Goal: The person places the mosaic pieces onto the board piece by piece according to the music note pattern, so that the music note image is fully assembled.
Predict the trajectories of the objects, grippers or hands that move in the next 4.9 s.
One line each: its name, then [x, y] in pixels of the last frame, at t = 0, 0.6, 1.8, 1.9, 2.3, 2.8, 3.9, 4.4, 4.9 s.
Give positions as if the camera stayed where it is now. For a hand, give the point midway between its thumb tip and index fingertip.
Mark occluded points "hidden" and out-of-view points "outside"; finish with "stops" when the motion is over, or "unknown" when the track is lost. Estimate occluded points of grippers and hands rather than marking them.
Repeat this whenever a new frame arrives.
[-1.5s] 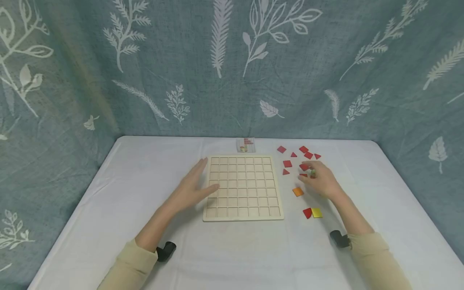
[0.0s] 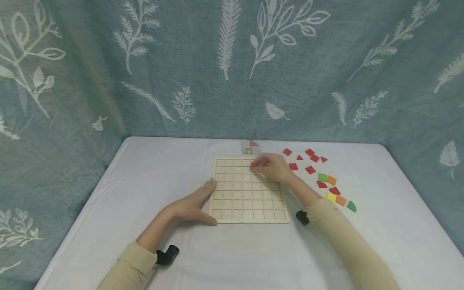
red triangle tile: [299, 158] [299, 158] [299, 157] [300, 157] [290, 154] [259, 161] [254, 163] stops
right hand: [244, 166] [238, 163] [289, 159] [289, 159] [280, 155] [249, 162] [261, 155] [286, 164] [283, 166]

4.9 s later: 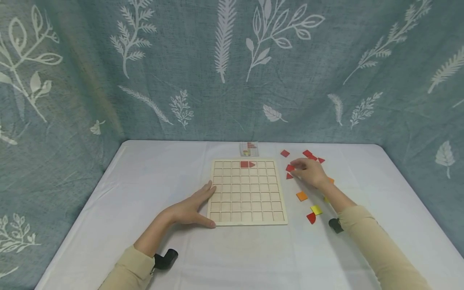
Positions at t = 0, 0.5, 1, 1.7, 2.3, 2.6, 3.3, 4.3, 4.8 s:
red square tile: [290, 168] [280, 164] [254, 169] [245, 171] stops
red square tile: [307, 171] [307, 171] [307, 171] [307, 171] [307, 171] [307, 171] [307, 170] [259, 170] [253, 172]
right hand: [281, 167] [271, 164] [245, 169] [237, 171] [264, 164] [284, 168] [296, 170] [250, 170] [244, 170]

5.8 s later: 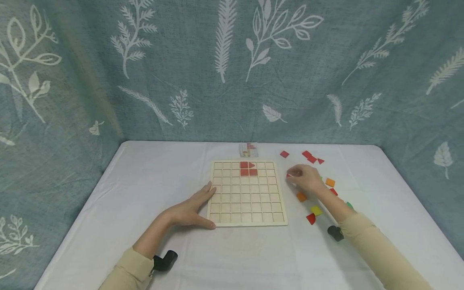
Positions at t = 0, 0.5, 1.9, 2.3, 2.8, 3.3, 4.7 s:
red triangle tile: [289, 176] [289, 176] [261, 173] stops
red square tile: [312, 160] [312, 160] [312, 160] [311, 160] [311, 160] [295, 161] [244, 181]
right hand: [277, 174] [277, 176] [255, 169] [287, 161] [301, 160] [286, 161] [236, 181]

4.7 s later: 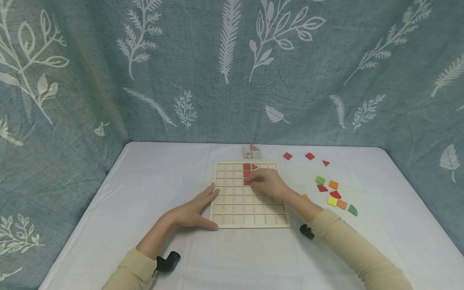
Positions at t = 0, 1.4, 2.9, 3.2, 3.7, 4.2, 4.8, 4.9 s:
red square tile: [287, 156] [287, 153] [256, 182] stops
red square tile: [310, 156] [310, 156] [310, 156] [310, 156] [310, 156] [310, 156] [287, 163] [282, 168]
right hand: [239, 181] [279, 154] [248, 180] [257, 175] [296, 158] [301, 157] [278, 165] [273, 168]

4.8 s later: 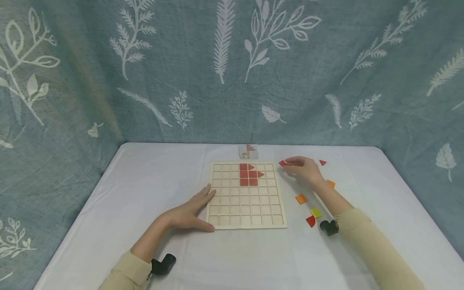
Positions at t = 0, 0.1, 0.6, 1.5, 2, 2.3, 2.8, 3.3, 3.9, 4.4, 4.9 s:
red square tile: [283, 163] [278, 168] [267, 179] [262, 183] stops
red triangle tile: [323, 163] [323, 163] [323, 163] [323, 163] [323, 163] [323, 163] [323, 163] [315, 163] [275, 180] [270, 182] [270, 182]
right hand: [275, 164] [269, 168] [256, 179] [254, 180] [281, 176] [305, 169] [313, 164] [303, 164] [266, 181] [261, 182] [262, 180]

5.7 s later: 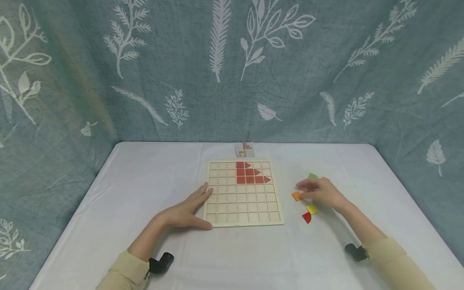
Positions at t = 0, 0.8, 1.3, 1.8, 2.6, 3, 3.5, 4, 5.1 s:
orange square tile: [297, 196] [279, 190] [249, 189] [241, 188] stops
light green square tile: [312, 176] [312, 176] [312, 176] [312, 176] [312, 176] [312, 176] [312, 176] [297, 177] [243, 195]
right hand: [287, 189] [268, 189] [240, 188] [233, 188] [262, 181] [299, 175] [302, 176] [288, 177] [235, 196]

